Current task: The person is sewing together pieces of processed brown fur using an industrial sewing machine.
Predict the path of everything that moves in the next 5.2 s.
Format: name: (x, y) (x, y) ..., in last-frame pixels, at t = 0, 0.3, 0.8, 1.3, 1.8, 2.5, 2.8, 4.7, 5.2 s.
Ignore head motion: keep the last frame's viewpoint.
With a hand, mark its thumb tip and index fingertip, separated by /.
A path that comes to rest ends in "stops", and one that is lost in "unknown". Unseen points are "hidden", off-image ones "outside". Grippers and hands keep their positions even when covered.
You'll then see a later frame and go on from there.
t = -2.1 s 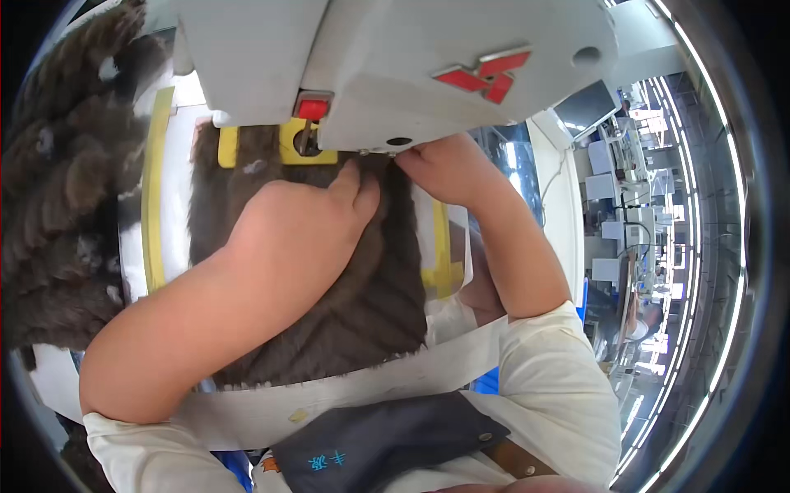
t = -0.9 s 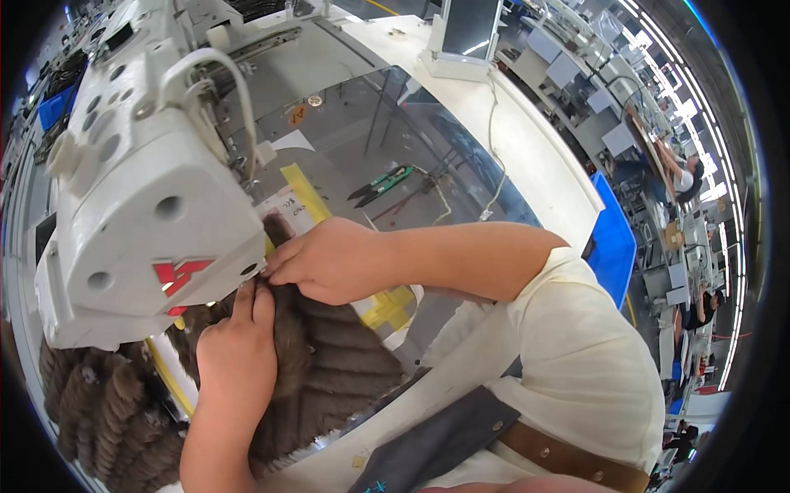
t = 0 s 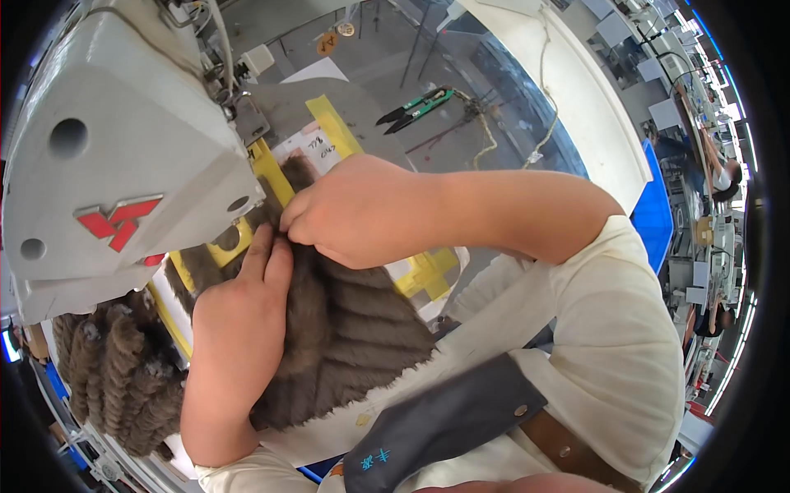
brown fur panel with loop handle: (327, 314) (337, 318) (330, 312) (338, 298) (387, 263) (672, 215) (685, 227) hidden hidden
left hand: (266, 293)/(274, 242) (281, 324)/(286, 242) (280, 311)/(286, 241) (307, 280)/(307, 218) (369, 292)/(330, 287) (346, 336)/(325, 279) (353, 315)/(329, 263) (374, 288)/(347, 251) (382, 298)/(357, 258)
right hand: (329, 236)/(320, 234) (327, 236)/(325, 234) (321, 235)/(313, 229) (360, 217)/(340, 212) (408, 204)/(403, 174) (710, 200)/(713, 166) (726, 228)/(729, 212) unknown

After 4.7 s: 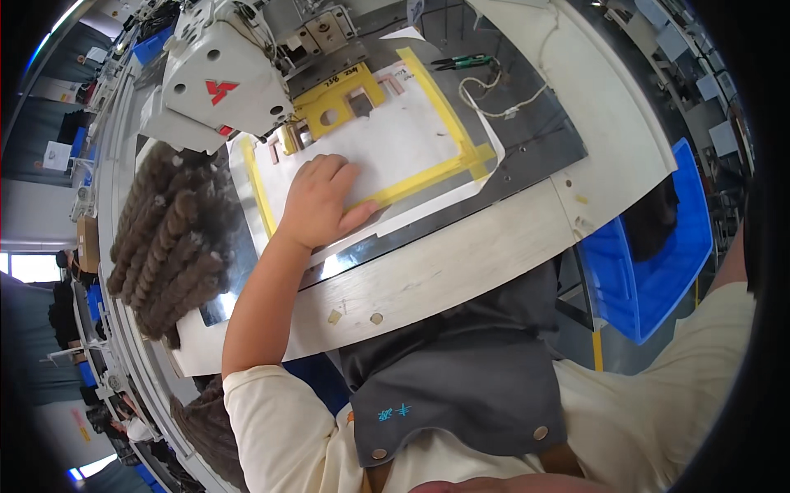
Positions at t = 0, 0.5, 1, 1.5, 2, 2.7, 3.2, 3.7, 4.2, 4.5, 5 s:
brown chevron fur panel with black straps: (207, 425) (207, 425) (207, 425) (233, 431) (236, 422) (166, 433) (209, 293) (342, 254) (374, 263) (374, 265) (372, 274)
left hand: (369, 210)/(353, 179) (378, 225)/(363, 190) (374, 261)/(355, 245) (184, 428)/(189, 438) (195, 424)/(202, 432) (126, 407)/(133, 445) (200, 259)/(157, 310) (246, 254)/(234, 265) (322, 200)/(311, 212) (324, 208)/(309, 220) (328, 222)/(314, 218)

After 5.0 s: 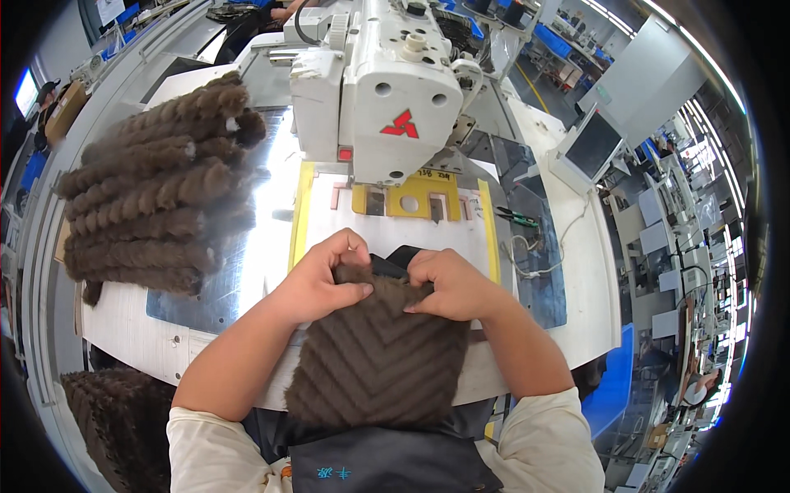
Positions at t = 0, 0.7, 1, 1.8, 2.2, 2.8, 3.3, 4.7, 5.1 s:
brown chevron fur panel with black straps: (380, 351) (381, 350) (381, 349) (386, 308) (396, 309) (395, 315) (395, 289) (396, 287) (402, 284)
left hand: (370, 288)/(362, 278) (365, 287)/(389, 238) (347, 229)/(343, 198) (334, 169)/(334, 151) (324, 244)/(313, 221) (330, 267)/(333, 240) (330, 240)/(329, 214) (317, 241)/(321, 220) unknown
right hand: (411, 313)/(415, 291) (438, 264)/(428, 253) (466, 245)/(455, 230) (454, 191)/(465, 175) (475, 257)/(479, 245) (455, 277)/(456, 262) (457, 239)/(459, 221) (457, 243)/(461, 208) (453, 247)/(454, 219)

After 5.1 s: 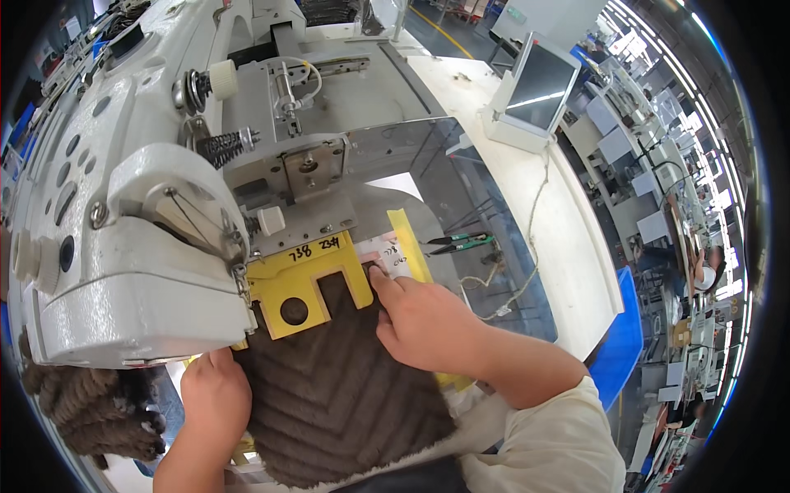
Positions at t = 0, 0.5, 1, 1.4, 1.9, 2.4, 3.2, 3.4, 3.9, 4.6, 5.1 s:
brown chevron fur panel with black straps: (339, 380) (337, 380) (335, 378) (334, 373) (327, 356) (321, 370) stops
long brown fur strip: hidden hidden (81, 376) (81, 376) (80, 391) (220, 387) (390, 357) (403, 353) (420, 389) (429, 390) (440, 363)
right hand: (385, 319)/(376, 273) (395, 301)/(382, 265) (395, 295)/(384, 259) (396, 291)/(384, 255) (388, 287)/(376, 244) (368, 379)/(363, 346) (412, 373)/(416, 354) (430, 359)/(434, 337) (394, 428)/(377, 410) (382, 428)/(355, 410) (383, 444)/(385, 435)

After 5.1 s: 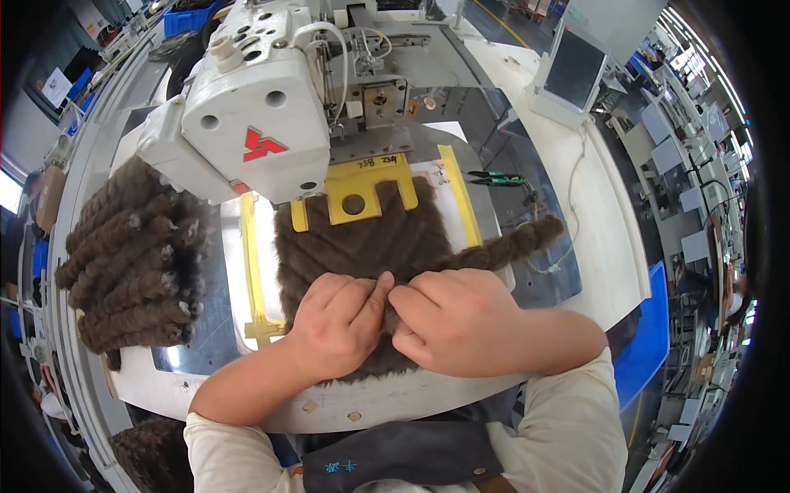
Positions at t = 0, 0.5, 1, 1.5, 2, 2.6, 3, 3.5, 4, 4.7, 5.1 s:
brown chevron fur panel with black straps: (364, 259) (364, 259) (364, 259) (364, 259) (364, 259) (364, 259) (364, 259) (364, 259) (364, 259) (374, 298) (370, 295)
long brown fur strip: (467, 265) (478, 266) (442, 300) (426, 299) (431, 301) (454, 323) (452, 314) (394, 311) (366, 301) (374, 310) (376, 296)
left hand: (373, 310)/(387, 276) (367, 314)/(388, 282) (376, 318)/(372, 294) (378, 327)/(367, 292) (398, 330)/(392, 294) (384, 352)/(408, 339) (420, 356)/(425, 326) (359, 255)/(351, 246) (313, 278)/(318, 233) (313, 255)/(325, 225) (313, 249)/(324, 222)
right hand: (404, 326)/(408, 307) (404, 317)/(401, 298) (402, 329)/(402, 301) (419, 315)/(423, 302) (419, 319)/(414, 302) (425, 362)/(402, 342) (415, 349)/(409, 331) (339, 228)/(359, 223) (320, 215)/(321, 194) (334, 207)/(344, 196) (337, 197)/(338, 186)

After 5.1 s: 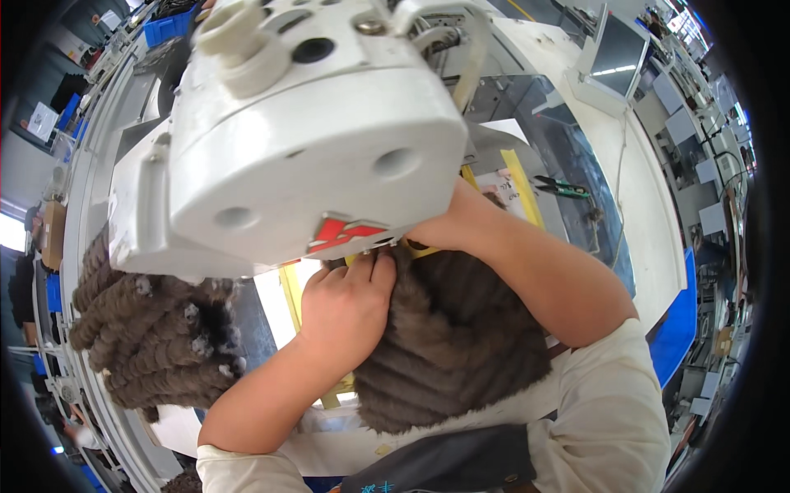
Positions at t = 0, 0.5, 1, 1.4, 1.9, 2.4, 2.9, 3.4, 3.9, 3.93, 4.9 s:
brown chevron fur panel with black straps: (444, 335) (426, 346) (421, 339) (423, 338) (419, 342) (435, 331) (443, 334) (450, 333) (451, 334) (451, 335) (432, 332)
long brown fur strip: (451, 335) (451, 320) (440, 307) (430, 306) (426, 310) (433, 308) (462, 323) (461, 336) (462, 334) (462, 334) (441, 318)
left hand: (369, 287)/(378, 254) (370, 285)/(378, 262) (375, 292)/(378, 273) (373, 292)/(374, 278) (371, 294)/(374, 276) (383, 314)/(381, 277) (386, 333)/(398, 272) (387, 332)/(402, 272) (388, 326)/(399, 264) (389, 325)/(398, 263) (372, 319)/(355, 248)
right hand: (387, 219)/(385, 203) (422, 263)/(409, 251) (424, 270)/(415, 261) (420, 272)/(409, 260) (427, 274)/(409, 260) (426, 270)/(418, 259) (421, 262)/(406, 251) (420, 254)/(404, 246) (418, 237)/(395, 232) (418, 235)/(394, 231) (410, 221)/(392, 215)

